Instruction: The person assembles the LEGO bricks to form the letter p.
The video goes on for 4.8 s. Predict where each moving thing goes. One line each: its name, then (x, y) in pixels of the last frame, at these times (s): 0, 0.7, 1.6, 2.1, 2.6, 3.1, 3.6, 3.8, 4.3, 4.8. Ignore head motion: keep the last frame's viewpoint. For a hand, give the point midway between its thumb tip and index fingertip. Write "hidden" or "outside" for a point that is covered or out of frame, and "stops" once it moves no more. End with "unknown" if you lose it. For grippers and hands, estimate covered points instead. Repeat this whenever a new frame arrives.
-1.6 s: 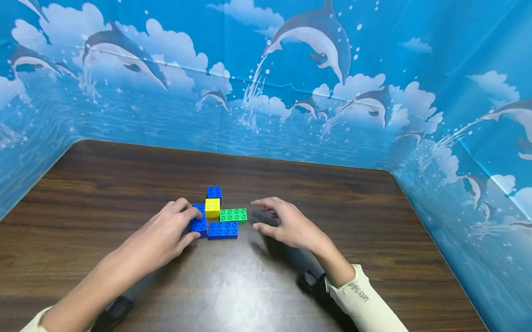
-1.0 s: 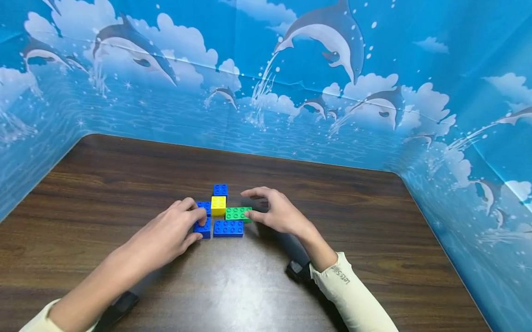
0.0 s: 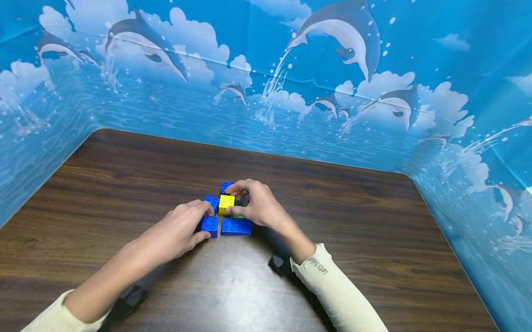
yellow square brick: (226, 205) (227, 204) (216, 212) (212, 217) stops
right hand: (220, 202) (222, 200) (213, 206) (207, 214) (206, 216) (206, 217) (206, 216) (206, 216) (212, 213) (231, 217)

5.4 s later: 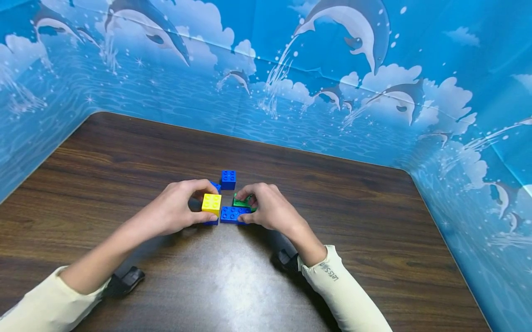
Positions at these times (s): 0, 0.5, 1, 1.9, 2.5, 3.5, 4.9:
long blue brick: (234, 215) (234, 214) (234, 215) (240, 205) (239, 194) (222, 198) (223, 200)
right hand: (230, 211) (228, 212) (229, 213) (236, 201) (236, 189) (223, 193) (225, 186)

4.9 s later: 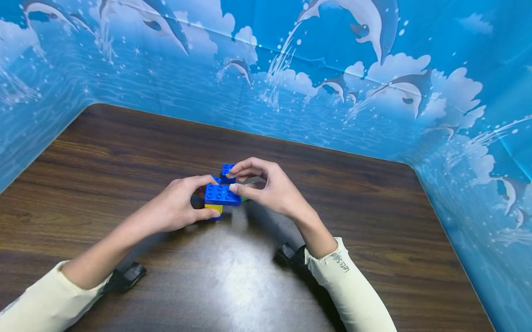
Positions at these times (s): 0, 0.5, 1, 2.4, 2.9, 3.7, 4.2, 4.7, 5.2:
blue square brick: (228, 172) (228, 172) (228, 174) (234, 163) (235, 162) (225, 170) (220, 183) stops
right hand: (225, 181) (228, 172) (224, 171) (231, 161) (233, 160) (223, 168) (219, 181) (218, 185) (217, 188)

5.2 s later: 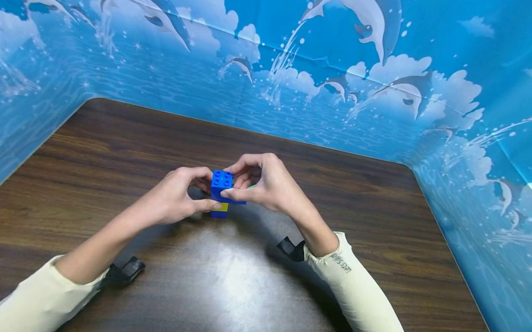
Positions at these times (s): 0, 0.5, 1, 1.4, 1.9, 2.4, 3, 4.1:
blue square brick: hidden hidden hidden hidden hidden (216, 173) (228, 168) (252, 174)
right hand: (219, 187) (221, 178) (220, 167) (214, 176) (211, 180) (212, 177) (224, 168) (249, 169)

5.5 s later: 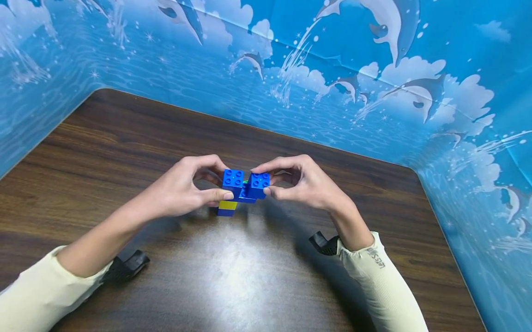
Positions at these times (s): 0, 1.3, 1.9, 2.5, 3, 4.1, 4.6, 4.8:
long green brick: (246, 182) (246, 182) (246, 182) (246, 182) (246, 182) (247, 181) (249, 178) (254, 175)
right hand: (255, 182) (256, 184) (257, 183) (261, 169) (256, 180) (254, 185) (254, 180) (256, 177)

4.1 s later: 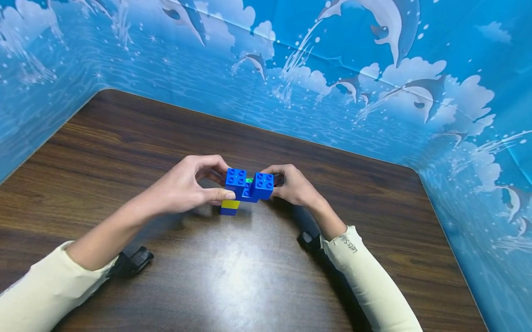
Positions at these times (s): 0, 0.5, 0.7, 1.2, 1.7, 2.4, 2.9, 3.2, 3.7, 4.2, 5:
yellow square brick: (230, 205) (230, 205) (230, 205) (230, 205) (230, 205) (230, 205) (230, 205) (230, 205) (230, 205) (233, 201) (248, 202)
long blue brick: (245, 196) (245, 196) (245, 196) (245, 196) (245, 196) (245, 196) (245, 196) (245, 196) (245, 196) (248, 195) (260, 188)
long green brick: (249, 181) (251, 177) (257, 174) (263, 163) (271, 153) (258, 158) (247, 170) (248, 172) (248, 172) (250, 170) (263, 155)
blue square brick: (235, 182) (235, 181) (235, 181) (236, 181) (236, 181) (236, 181) (235, 187) (236, 189) (235, 189) (237, 188) (254, 171)
blue square brick: (263, 185) (263, 185) (263, 185) (263, 185) (263, 185) (263, 185) (263, 185) (263, 185) (263, 185) (267, 187) (281, 174)
blue square brick: (229, 212) (229, 212) (229, 212) (229, 212) (229, 212) (229, 212) (229, 212) (229, 212) (229, 212) (231, 209) (244, 223)
left hand: (228, 190) (227, 189) (227, 189) (228, 189) (228, 189) (228, 188) (228, 188) (229, 189) (228, 188) (230, 186) (249, 173)
right hand: (256, 184) (256, 180) (258, 177) (263, 164) (270, 155) (257, 159) (247, 171) (248, 175) (246, 177) (251, 174) (265, 155)

